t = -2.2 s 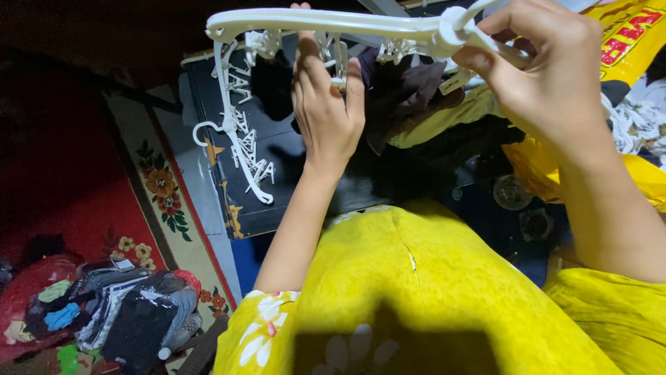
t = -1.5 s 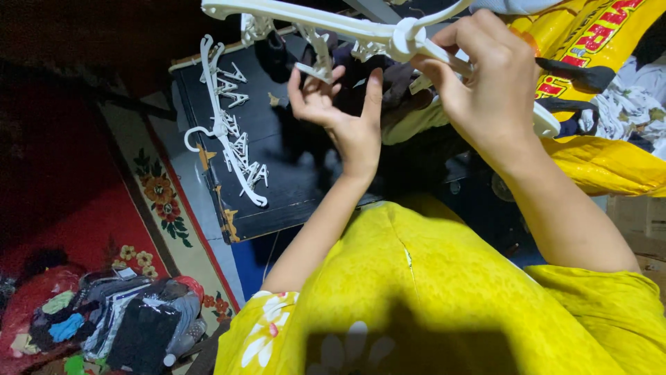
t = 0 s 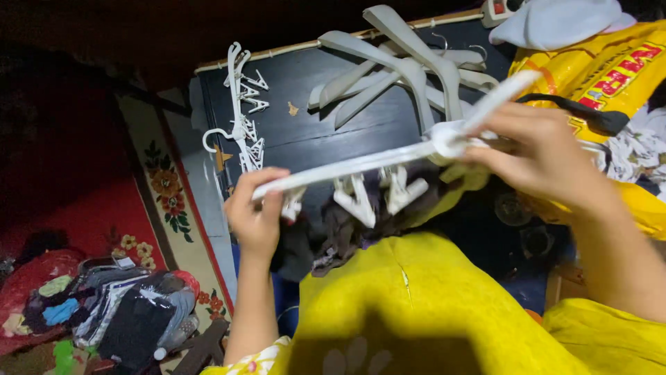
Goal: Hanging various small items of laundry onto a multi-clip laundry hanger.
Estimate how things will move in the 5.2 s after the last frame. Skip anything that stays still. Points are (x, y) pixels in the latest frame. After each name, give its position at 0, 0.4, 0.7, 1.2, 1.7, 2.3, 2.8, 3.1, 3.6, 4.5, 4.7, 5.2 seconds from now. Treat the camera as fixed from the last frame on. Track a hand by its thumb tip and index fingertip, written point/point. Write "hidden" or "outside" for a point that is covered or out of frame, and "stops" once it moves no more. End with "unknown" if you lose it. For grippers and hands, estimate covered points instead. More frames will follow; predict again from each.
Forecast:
white multi-clip hanger with dark laundry: (447, 143) (382, 112) (381, 102) (360, 92) (386, 80) stops
pink underwear: hidden hidden hidden hidden hidden hidden hidden outside (593, 124) (390, 188) (372, 173) (373, 146)
large yellow shopping bag: (593, 120) (593, 120) (593, 120) (593, 120) (593, 120) outside (622, 156) (621, 153) (605, 130) stops
white garment with olive print: (637, 148) (637, 148) (637, 148) (637, 148) (654, 147) outside (645, 167) stops
left hand: (277, 185)/(275, 170) (304, 132)/(305, 133) (310, 124)/(303, 118) (291, 120)/(278, 110) (548, 113)/(565, 98) (603, 92)/outside (594, 101)/(649, 66) outside (549, 69)/(563, 75) (397, 183)/(406, 151) (362, 153)/(375, 155) (396, 163)/(416, 142)
right hand: (469, 153)/(469, 134) (392, 114)/(400, 109) (401, 107)/(409, 96) outside (581, 188)/(598, 133) (620, 137)/(606, 134) (619, 85)/(623, 88) outside outside/(663, 133) (413, 224)/(402, 189) (407, 205)/(404, 207) (417, 154)/(417, 159)

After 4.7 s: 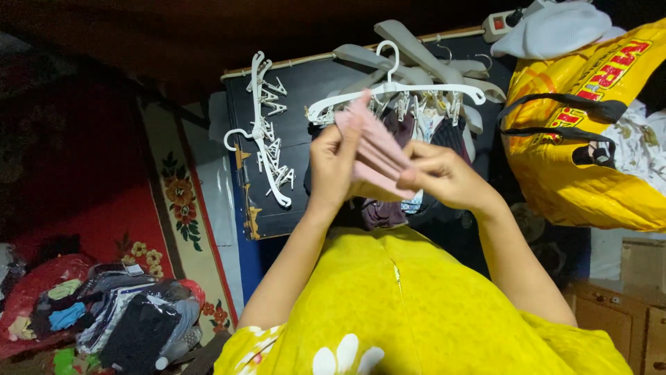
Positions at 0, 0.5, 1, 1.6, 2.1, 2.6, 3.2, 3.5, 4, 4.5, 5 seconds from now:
white multi-clip hanger with dark laundry: (390, 86) (390, 86) (390, 86) (390, 86) (390, 86) (390, 86) (377, 102) (377, 102) (378, 103) (376, 86) (376, 86)
pink underwear: (375, 151) (369, 114) (422, 131) (365, 167) (344, 114) (337, 202) (347, 200) (356, 195) (351, 192) (349, 191) (323, 185)
left hand: (366, 131)/(377, 136) (396, 127)/(413, 110) (377, 181)/(356, 175) (384, 145)/(388, 140) (342, 177)/(332, 187) (334, 177)/(335, 174) (357, 170)/(350, 158) (368, 155)/(361, 141) (369, 146)/(363, 134) (367, 145)/(359, 137) (344, 142)/(331, 129)
right hand: (408, 179)/(405, 184) (414, 122)/(415, 131) (525, 62)/(494, 93) (402, 154)/(398, 156) (379, 167)/(387, 163) (369, 165)/(368, 167) (365, 116)/(373, 124) (369, 114)/(375, 123) (372, 112)/(373, 121) (398, 122)/(402, 109) (645, 114)/(642, 114)

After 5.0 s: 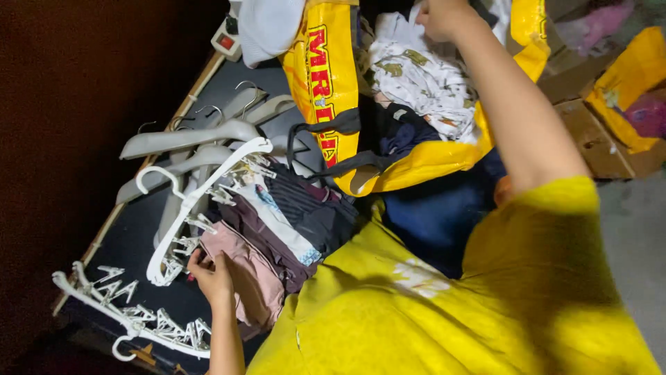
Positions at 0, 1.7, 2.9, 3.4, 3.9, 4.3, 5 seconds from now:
pink underwear: (248, 276) outside stops
white pinstriped shorts: hidden outside outside outside (42, 352) outside outside
left hand: (219, 254)/(199, 251) outside outside outside outside outside outside
right hand: (421, 28)/(419, 27) (165, 311)/(99, 291) (309, 336)/(313, 271) (200, 213)/(211, 193) (351, 124)/(332, 119) (289, 281)/(277, 258) (175, 368)/(186, 360)

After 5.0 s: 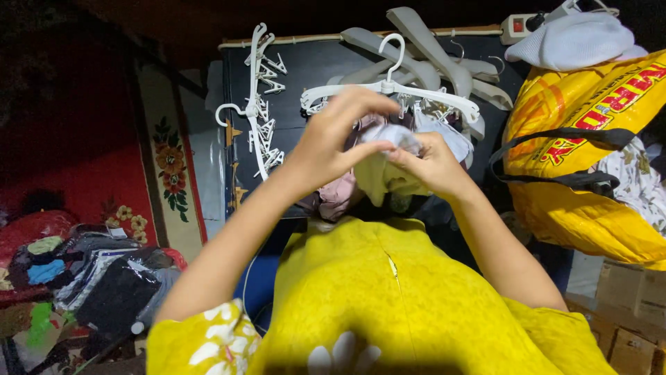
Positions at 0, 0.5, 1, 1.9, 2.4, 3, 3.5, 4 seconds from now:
white multi-clip hanger with dark laundry: (388, 87) (388, 87) (380, 94) (380, 105) (383, 107) (389, 99) stops
white pinstriped shorts: (395, 156) (380, 183) (372, 176) (359, 184) (361, 187) (379, 170) (377, 168) (369, 183)
left hand: (392, 152)/(400, 125) (360, 182)/(355, 186) (354, 180)/(347, 186) (348, 148)/(344, 149) (348, 143)/(343, 146) (350, 157)/(338, 155) (335, 174)/(326, 168) (331, 163)/(319, 149)
right hand: (391, 153)/(389, 159) (381, 184)/(381, 182) (334, 128)/(350, 113) (353, 119)/(352, 127) (352, 122)/(352, 129) (360, 152)/(366, 141) (367, 152)/(374, 152) (444, 179)/(445, 168)

